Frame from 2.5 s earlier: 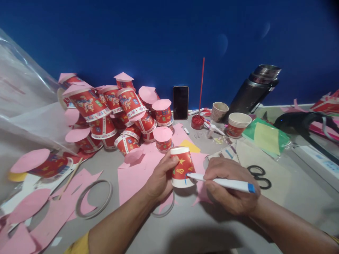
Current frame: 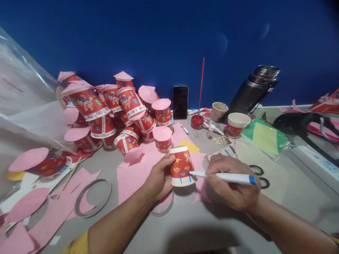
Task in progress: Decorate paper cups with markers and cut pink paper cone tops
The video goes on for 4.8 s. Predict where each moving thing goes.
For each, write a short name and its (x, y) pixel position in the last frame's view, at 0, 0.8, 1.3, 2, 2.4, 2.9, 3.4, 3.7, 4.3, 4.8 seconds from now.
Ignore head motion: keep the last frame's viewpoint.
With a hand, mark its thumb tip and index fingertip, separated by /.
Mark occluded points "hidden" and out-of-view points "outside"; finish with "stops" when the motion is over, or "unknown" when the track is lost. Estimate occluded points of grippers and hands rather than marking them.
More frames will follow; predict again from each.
white marker with blue end: (223, 176) (224, 178) (223, 176) (218, 183) (217, 181) (219, 177) (216, 181) (216, 181) (222, 174) (221, 182)
right hand: (210, 174)/(208, 181) (211, 175)/(210, 184) (209, 174)/(210, 183) (206, 182)/(205, 190) (206, 180)/(206, 190) (207, 177)/(205, 184) (205, 180)/(204, 187) (205, 179)/(204, 187) (209, 170)/(208, 180) (208, 182)/(208, 188)

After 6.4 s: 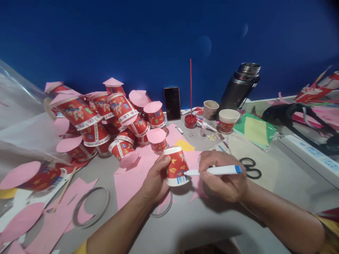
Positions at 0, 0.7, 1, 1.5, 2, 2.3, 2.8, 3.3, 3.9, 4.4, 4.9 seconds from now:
red patterned paper cup with blue marks: (176, 167) (176, 166) (177, 167) (177, 167) (177, 167) (177, 167) (177, 167) (176, 165) (174, 164) (171, 163) (168, 163)
white marker with blue end: (212, 171) (211, 170) (211, 172) (211, 172) (210, 172) (209, 173) (208, 174) (210, 170) (207, 163) (204, 147) (204, 146)
left hand: (172, 156)/(176, 154) (173, 157)/(177, 155) (174, 157)/(176, 155) (173, 158)/(175, 153) (174, 157)/(176, 155) (174, 157)/(175, 155) (176, 157)/(176, 156) (173, 157)/(175, 151) (171, 155)/(173, 151) (166, 152)/(173, 152) (161, 151)/(172, 152)
right hand: (202, 172)/(203, 179) (201, 172)/(203, 178) (201, 172)/(202, 180) (201, 172)/(204, 181) (201, 174)/(203, 182) (199, 173)/(203, 183) (198, 175)/(201, 185) (199, 170)/(202, 177) (197, 164)/(200, 169) (200, 140)/(202, 149) (202, 144)/(202, 150)

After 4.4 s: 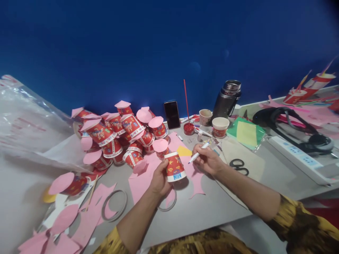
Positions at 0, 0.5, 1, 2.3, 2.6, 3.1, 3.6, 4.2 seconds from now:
white marker with blue end: (199, 153) (200, 152) (199, 154) (195, 163) (194, 163) stops
right hand: (195, 149)/(197, 155) (197, 151)/(198, 156) (197, 153)/(198, 159) (186, 164)/(186, 168) (185, 165)/(184, 169) (185, 165)/(184, 168) (184, 166)/(184, 170) (184, 167)/(184, 172)

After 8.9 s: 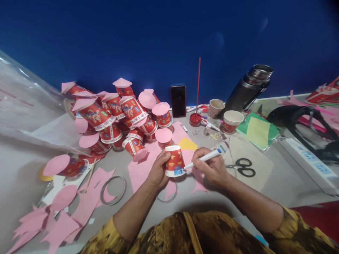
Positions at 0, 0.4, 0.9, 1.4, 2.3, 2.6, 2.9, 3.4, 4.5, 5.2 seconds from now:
red patterned paper cup with blue marks: (174, 161) (175, 162) (175, 162) (175, 162) (176, 162) (176, 162) (175, 163) (175, 162) (174, 160) (164, 177)
white marker with blue end: (202, 159) (202, 159) (203, 163) (202, 163) (201, 164) (200, 167) (200, 167) (200, 166) (205, 148) (184, 154)
left hand: (172, 153)/(175, 150) (172, 153)/(175, 150) (173, 154)/(176, 150) (174, 155)/(177, 151) (176, 156)/(177, 151) (176, 156)/(177, 151) (177, 156)/(176, 151) (176, 155)/(176, 151) (168, 150)/(175, 151) (156, 163)/(171, 156)
right hand: (192, 160)/(193, 165) (192, 159)/(193, 164) (191, 164)/(190, 167) (190, 164)/(190, 168) (190, 166)/(189, 169) (188, 169)/(188, 174) (188, 170)/(188, 173) (189, 169)/(189, 173) (197, 146)/(198, 151) (191, 157)/(179, 151)

